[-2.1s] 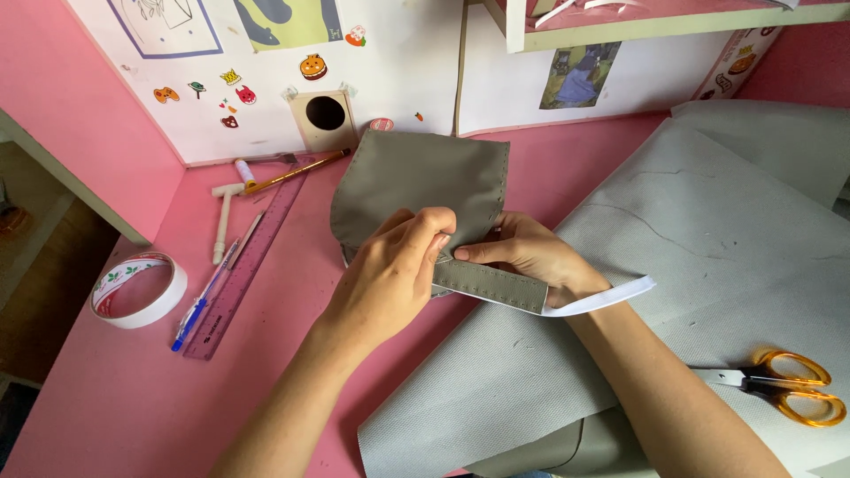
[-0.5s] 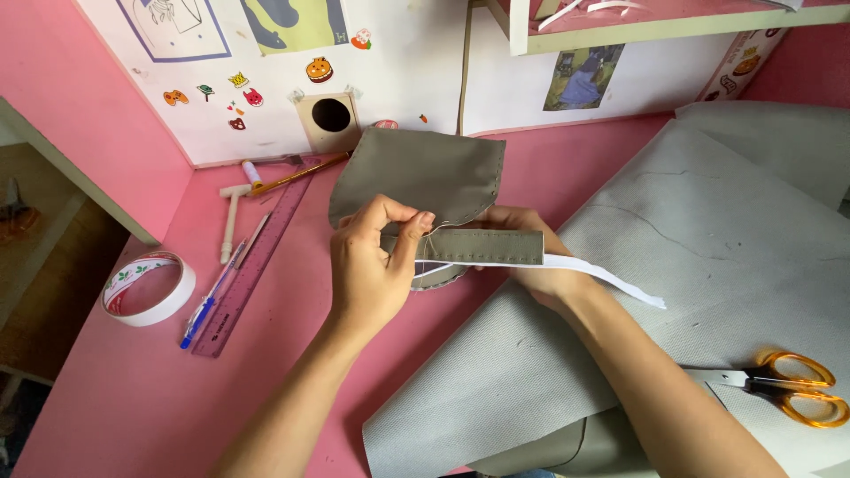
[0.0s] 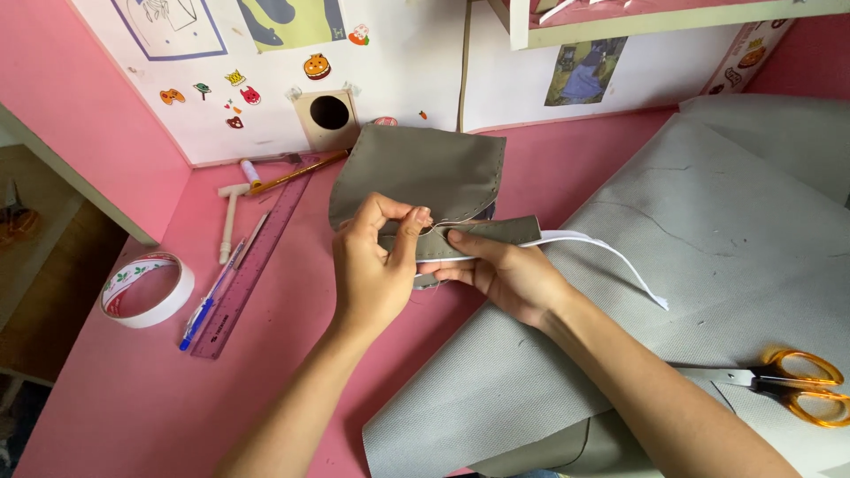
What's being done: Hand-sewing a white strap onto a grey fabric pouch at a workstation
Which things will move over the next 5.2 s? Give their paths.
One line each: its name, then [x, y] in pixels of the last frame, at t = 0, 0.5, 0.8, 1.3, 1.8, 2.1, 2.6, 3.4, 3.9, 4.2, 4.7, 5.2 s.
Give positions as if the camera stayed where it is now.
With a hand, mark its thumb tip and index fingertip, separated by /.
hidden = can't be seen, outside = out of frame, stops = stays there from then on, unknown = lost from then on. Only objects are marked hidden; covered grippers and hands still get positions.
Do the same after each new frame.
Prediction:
sewing needle with thread: [430, 226] [433, 229] [437, 228] [441, 227] [435, 225] [437, 225] [435, 228] [436, 228] [445, 230] [455, 231] [440, 230] [443, 232]
left hand: [419, 209]/[414, 218] [424, 203]/[422, 216] [427, 205]/[426, 216] [426, 203]/[424, 216] [416, 199]/[414, 210] [419, 197]/[415, 210] [427, 201]/[422, 213] [433, 203]/[425, 210] [447, 217]/[434, 224] [453, 221]/[443, 226] [442, 213]/[431, 218] [445, 209]/[434, 213]

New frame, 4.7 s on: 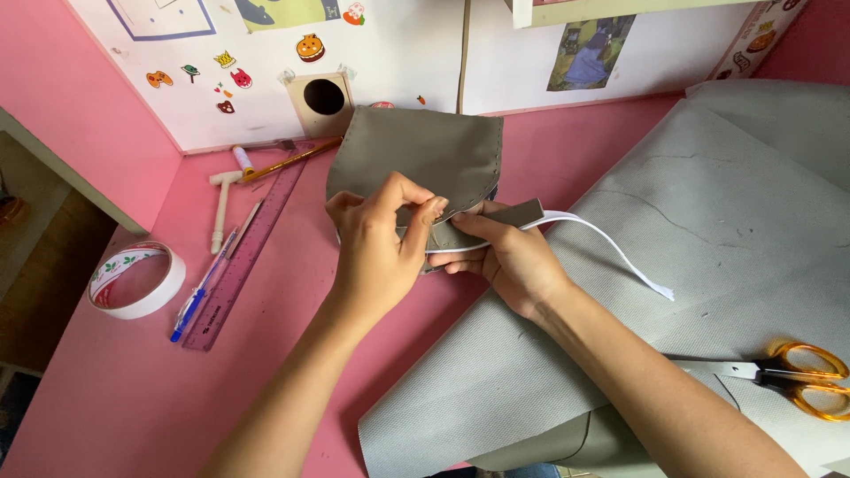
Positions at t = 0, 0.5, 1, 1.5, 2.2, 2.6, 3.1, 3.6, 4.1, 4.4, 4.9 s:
sewing needle with thread: [438, 216] [442, 218] [447, 218] [459, 216] [449, 223] [450, 270] [430, 240] [430, 240] [430, 240] [449, 221] [485, 186]
left hand: [441, 200]/[429, 204] [444, 195]/[433, 200] [447, 199]/[433, 204] [454, 203]/[440, 217] [448, 209]/[445, 211] [453, 212]/[443, 227] [400, 256]/[427, 189] [367, 244]/[403, 195] [406, 216]/[431, 187] [416, 217]/[440, 207] [406, 198]/[400, 181]
right hand: [451, 217]/[448, 221] [459, 220]/[448, 220] [462, 220]/[450, 218] [468, 217]/[455, 218] [470, 207]/[463, 218] [466, 207]/[457, 221] [467, 232]/[446, 200] [453, 223]/[453, 211] [461, 221]/[457, 225] [457, 224]/[446, 234] [482, 198]/[481, 192]

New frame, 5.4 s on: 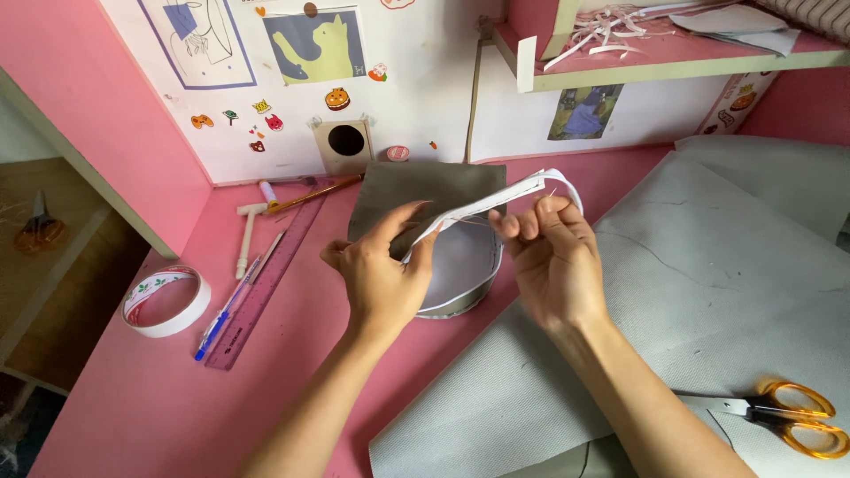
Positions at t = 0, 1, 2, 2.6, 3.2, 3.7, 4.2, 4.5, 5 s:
sewing needle with thread: [550, 194] [471, 235] hidden [490, 314] [476, 277] [465, 246] [444, 316] [469, 295] [457, 254]
left hand: [438, 225]/[430, 207] [409, 227]/[421, 211] [451, 262]/[450, 236] [460, 271]/[453, 235] [446, 262]/[434, 238] [434, 247]/[436, 246] [448, 245]/[442, 237] [438, 255]/[430, 245] [435, 247]/[437, 233]
right hand: [544, 199]/[536, 208] [484, 249]/[474, 249] [494, 218]/[513, 243] [462, 260]/[472, 290] [462, 296]/[472, 313] [482, 272]/[455, 264] [450, 318]/[438, 329] [480, 303]/[461, 297] [462, 256]/[452, 259]

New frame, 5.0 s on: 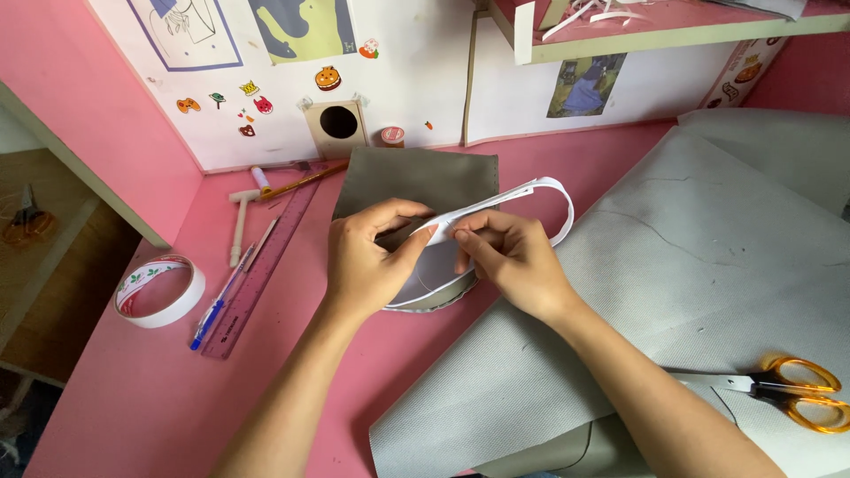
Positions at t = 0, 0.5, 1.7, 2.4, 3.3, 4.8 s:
left hand: [431, 228]/[433, 214] [430, 229]/[434, 217] [439, 229]/[451, 222] [435, 229]/[446, 223] [439, 229]/[449, 223] [451, 242]/[459, 240]
right hand: [460, 237]/[449, 240] [458, 237]/[443, 239] [463, 246]/[463, 272] [468, 249]/[468, 270] [470, 245]/[462, 262] [465, 250]/[457, 238]

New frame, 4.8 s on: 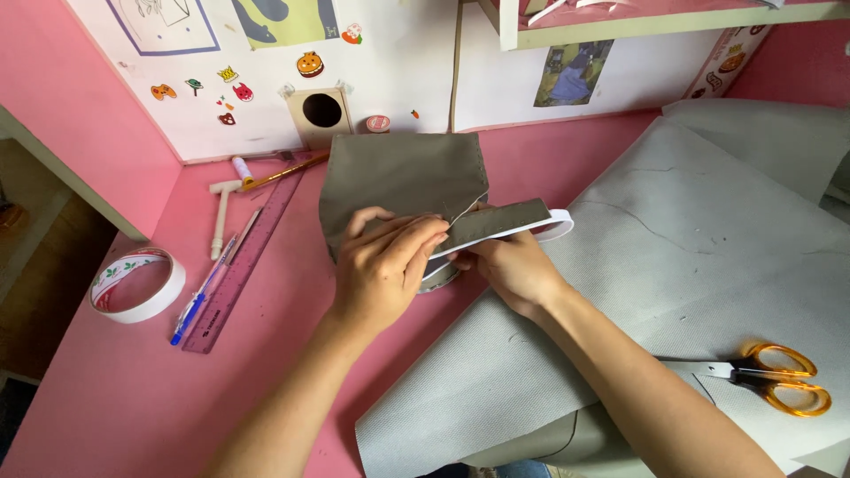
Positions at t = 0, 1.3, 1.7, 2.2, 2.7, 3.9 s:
sewing needle with thread: [450, 223] [455, 231] [447, 232] [439, 224] [424, 229] [396, 198]
left hand: [436, 232]/[444, 230] [455, 242]/[452, 205] [447, 215]/[453, 233] [435, 207]/[443, 216] [405, 202]/[423, 211] [375, 203]/[409, 169]
right hand: [451, 240]/[443, 228] [456, 199]/[452, 230] [450, 213]/[451, 242] [459, 188]/[451, 204] [447, 225]/[456, 234] [450, 216]/[453, 222]

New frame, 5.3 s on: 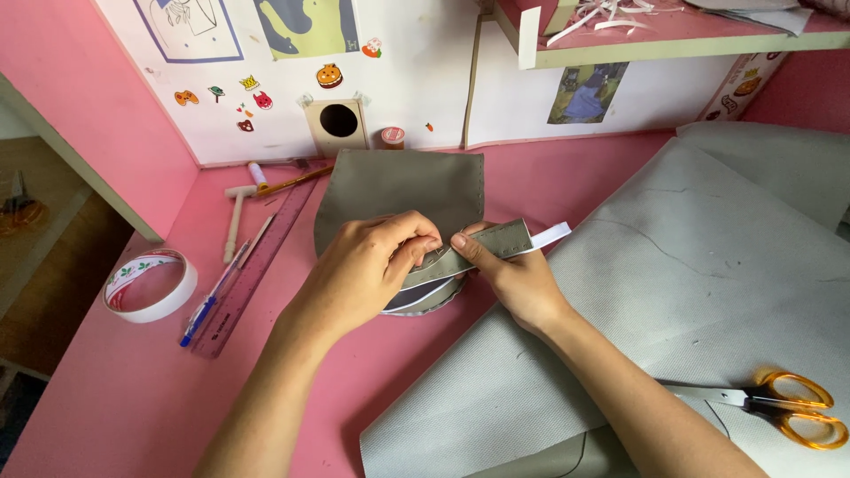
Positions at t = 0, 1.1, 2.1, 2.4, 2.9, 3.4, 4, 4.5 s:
sewing needle with thread: [437, 248] [439, 249] [426, 231] [428, 235] [435, 238] [437, 238] [452, 237] [434, 240]
left hand: [428, 241]/[429, 253] [434, 239]/[437, 241] [426, 219]/[431, 221] [426, 218]/[432, 224] [432, 218]/[439, 232] [434, 219]/[437, 232] [442, 233]/[445, 245] [427, 217]/[430, 220]

